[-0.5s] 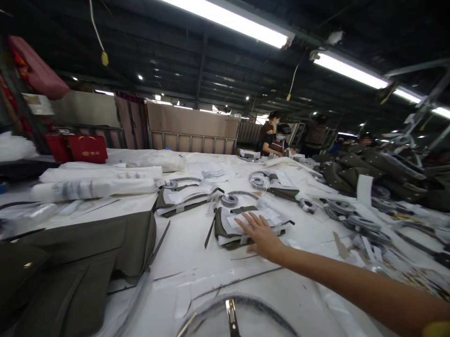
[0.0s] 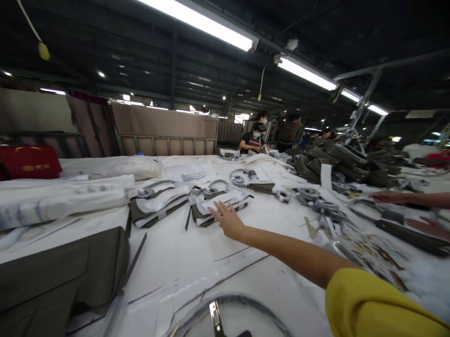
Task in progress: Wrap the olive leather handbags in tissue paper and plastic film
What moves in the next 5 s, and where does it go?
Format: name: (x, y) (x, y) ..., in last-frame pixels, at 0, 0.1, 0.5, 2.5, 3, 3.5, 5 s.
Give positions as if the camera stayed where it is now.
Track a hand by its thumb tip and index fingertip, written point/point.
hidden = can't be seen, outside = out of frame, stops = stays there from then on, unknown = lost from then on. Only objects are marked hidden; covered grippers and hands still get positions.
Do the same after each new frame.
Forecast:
olive leather handbag with tissue sheet: (224, 324) (224, 324) outside outside outside outside hidden
right hand: (220, 227)/(208, 211) (221, 263)/(208, 236) unknown

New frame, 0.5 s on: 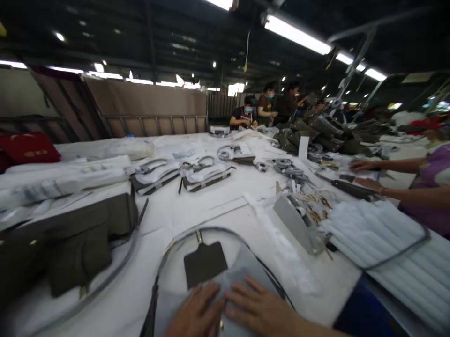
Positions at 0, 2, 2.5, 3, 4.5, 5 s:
olive leather handbag with tissue sheet: (214, 290) (210, 270) (206, 287) (200, 307) hidden hidden
right hand: outside/(223, 309) (231, 316)/(214, 316) unknown

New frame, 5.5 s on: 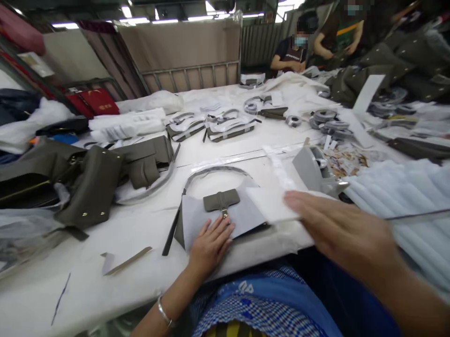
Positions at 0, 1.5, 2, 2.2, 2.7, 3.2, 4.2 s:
flat white foam pad: (281, 204) (223, 217) (225, 216) stops
white foam roll: hidden hidden outside outside (385, 281) (257, 229) hidden
left hand: (229, 239)/(235, 225) (230, 235)/(228, 213) unknown
right hand: (282, 220)/(264, 208) (230, 230)/(220, 222) outside outside outside/(435, 295) (251, 234)/(241, 227) (283, 229)/(278, 220)

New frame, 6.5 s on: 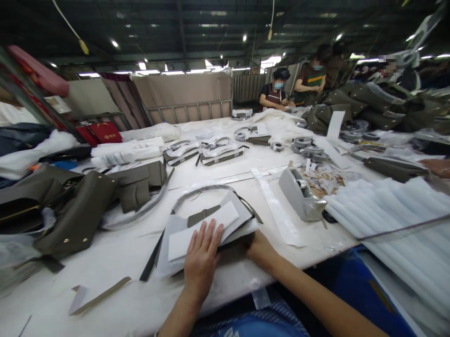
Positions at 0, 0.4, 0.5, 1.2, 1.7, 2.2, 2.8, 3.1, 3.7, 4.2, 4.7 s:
flat white foam pad: (204, 231) (217, 238) (218, 237) (211, 240) (211, 237) stops
clear tape strip: hidden (253, 230) (247, 218) (227, 202) (233, 211) (233, 238) (235, 234) (232, 198) (222, 188) (233, 237) (246, 245)
left hand: (212, 245)/(222, 225) (229, 252)/(239, 237) (230, 252)/(240, 237) (226, 257)/(233, 241) (223, 253)/(232, 237) (218, 251)/(230, 233) (226, 256)/(233, 231) (228, 258)/(235, 234) (228, 256)/(235, 233) (230, 251)/(230, 229) (228, 253)/(238, 231)
right hand: (241, 242)/(236, 239) (254, 230)/(250, 234) (243, 216)/(239, 217) (222, 198)/(225, 198) (234, 210)/(226, 211) (242, 242)/(229, 234) (242, 240)/(231, 235) (228, 183)/(227, 192) (211, 167)/(215, 175) (240, 245)/(231, 240) (266, 265)/(253, 257)

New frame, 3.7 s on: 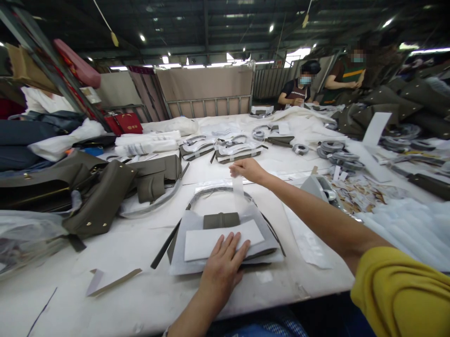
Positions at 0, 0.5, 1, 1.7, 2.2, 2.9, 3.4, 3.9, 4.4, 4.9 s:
clear tape strip: (238, 190) (247, 247) (261, 257) hidden hidden hidden hidden hidden hidden hidden
short clear tape piece: hidden hidden hidden (267, 285) (269, 299) (267, 297) (265, 292) (273, 323) (254, 245) (252, 243)
left hand: (239, 264)/(249, 242) (242, 260)/(244, 237) (239, 262)/(253, 241) (241, 264)/(254, 242) (244, 264)/(254, 244) (242, 264)/(254, 245) (243, 265)/(254, 245) (244, 265)/(256, 249) (247, 264)/(252, 254) (244, 263)/(252, 250)
right hand: (229, 167)/(232, 176) (256, 259)/(246, 251) (283, 285)/(269, 273) (278, 302)/(270, 300) (241, 224)/(237, 217) (282, 320)/(270, 291) (278, 290)/(259, 286) (283, 317)/(266, 314) (251, 238)/(250, 241) (249, 238)/(250, 237)

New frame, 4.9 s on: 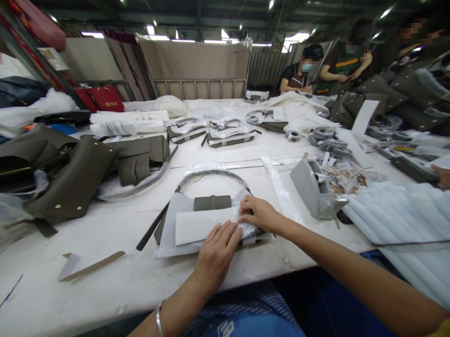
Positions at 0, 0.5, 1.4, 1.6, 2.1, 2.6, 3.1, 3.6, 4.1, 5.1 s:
clear tape strip: hidden hidden (332, 184) (349, 199) (345, 219) (318, 241) (243, 221) (239, 223) (238, 220) (240, 219)
right hand: (239, 219)/(240, 218) (253, 208)/(251, 204) (340, 176)/(337, 178) (364, 193)/(357, 199) (349, 220)/(344, 224) (326, 245)/(323, 241) (251, 234)/(258, 227) (244, 227)/(246, 225) (247, 223)/(246, 223) (238, 219)/(239, 204)

